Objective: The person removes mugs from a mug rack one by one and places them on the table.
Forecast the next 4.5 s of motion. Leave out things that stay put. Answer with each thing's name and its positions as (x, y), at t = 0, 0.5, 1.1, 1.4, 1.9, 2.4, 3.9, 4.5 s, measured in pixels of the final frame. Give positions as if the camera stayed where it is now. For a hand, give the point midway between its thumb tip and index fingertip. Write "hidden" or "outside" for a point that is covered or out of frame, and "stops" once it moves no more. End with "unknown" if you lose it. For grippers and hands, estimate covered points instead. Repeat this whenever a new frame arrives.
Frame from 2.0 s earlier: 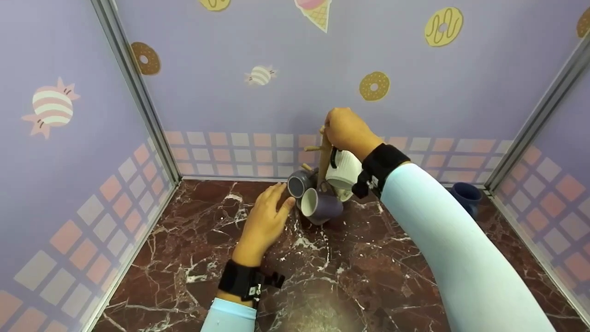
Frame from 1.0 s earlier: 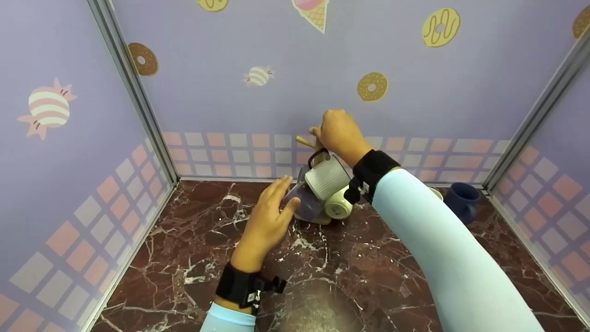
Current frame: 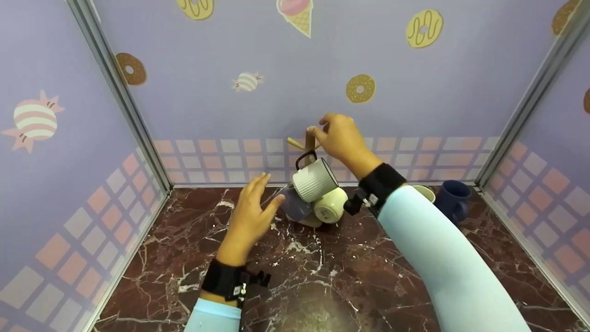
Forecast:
white ribbed mug with black rim: (314, 180) (314, 180) (312, 179) (312, 177) (313, 183) (322, 197) (324, 202) (327, 208)
left hand: (274, 180) (291, 176) (297, 182) (297, 180) (295, 186) (304, 197) (317, 204) (321, 207)
right hand: (312, 124) (323, 153) (319, 166) (317, 165) (320, 169) (329, 182) (350, 178) (348, 180)

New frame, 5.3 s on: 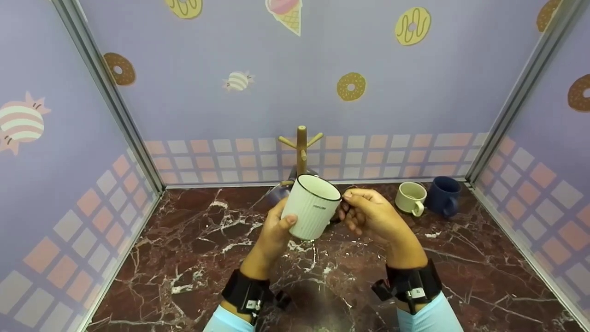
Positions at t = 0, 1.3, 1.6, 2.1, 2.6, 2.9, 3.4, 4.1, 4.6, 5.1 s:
white ribbed mug with black rim: (312, 207) (372, 186) (377, 193) (379, 197) (375, 197) (375, 196) stops
left hand: (299, 202) (341, 233) (347, 242) (348, 244) (348, 245) (347, 245) (341, 237) (314, 210) (296, 197) (279, 191)
right hand: (341, 200) (382, 189) (384, 196) (385, 201) (381, 201) (380, 201) (383, 199) (382, 180) (365, 175) (349, 181)

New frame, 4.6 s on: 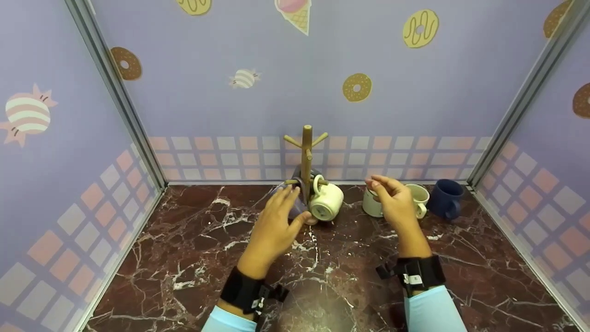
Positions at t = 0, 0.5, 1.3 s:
left hand: (301, 196) (283, 190) (273, 186)
right hand: (369, 176) (353, 181) (329, 154)

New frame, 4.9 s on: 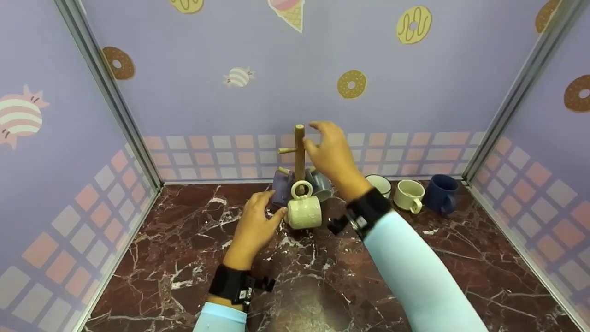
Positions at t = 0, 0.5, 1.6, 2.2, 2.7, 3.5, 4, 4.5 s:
pale yellow mug with ring handle: (304, 212) (304, 212) (304, 211) (305, 212) (313, 213) (321, 219) (320, 228) (321, 231)
left hand: (277, 196) (283, 201) (293, 209) (295, 209) (303, 214) (286, 197) (297, 218) (299, 228)
right hand: (304, 128) (327, 180) (311, 200) (311, 200) (315, 201) (315, 209) (313, 219) (313, 224)

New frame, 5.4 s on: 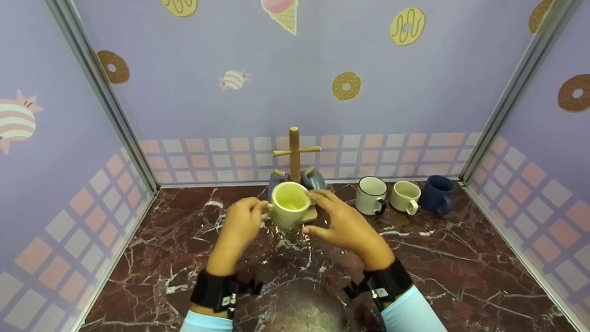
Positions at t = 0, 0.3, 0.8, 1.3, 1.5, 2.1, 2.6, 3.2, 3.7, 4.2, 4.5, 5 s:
pale yellow mug with ring handle: (289, 206) (257, 194) (194, 191) (165, 208) (161, 213) stops
left hand: (264, 203) (233, 195) (176, 197) (151, 218) (149, 222) (146, 227) (142, 220) (193, 186) (234, 186) (256, 191) (262, 194) (268, 198)
right hand: (301, 206) (297, 205) (267, 237) (250, 266) (249, 269) unknown

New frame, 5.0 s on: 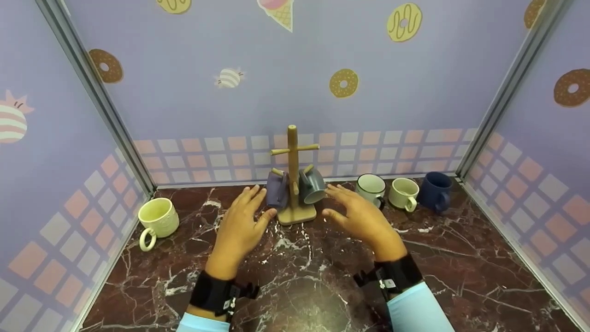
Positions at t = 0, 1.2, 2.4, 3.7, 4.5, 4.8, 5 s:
right hand: (320, 198) (289, 127) (284, 132) (286, 130) (286, 129) (294, 131) (301, 144)

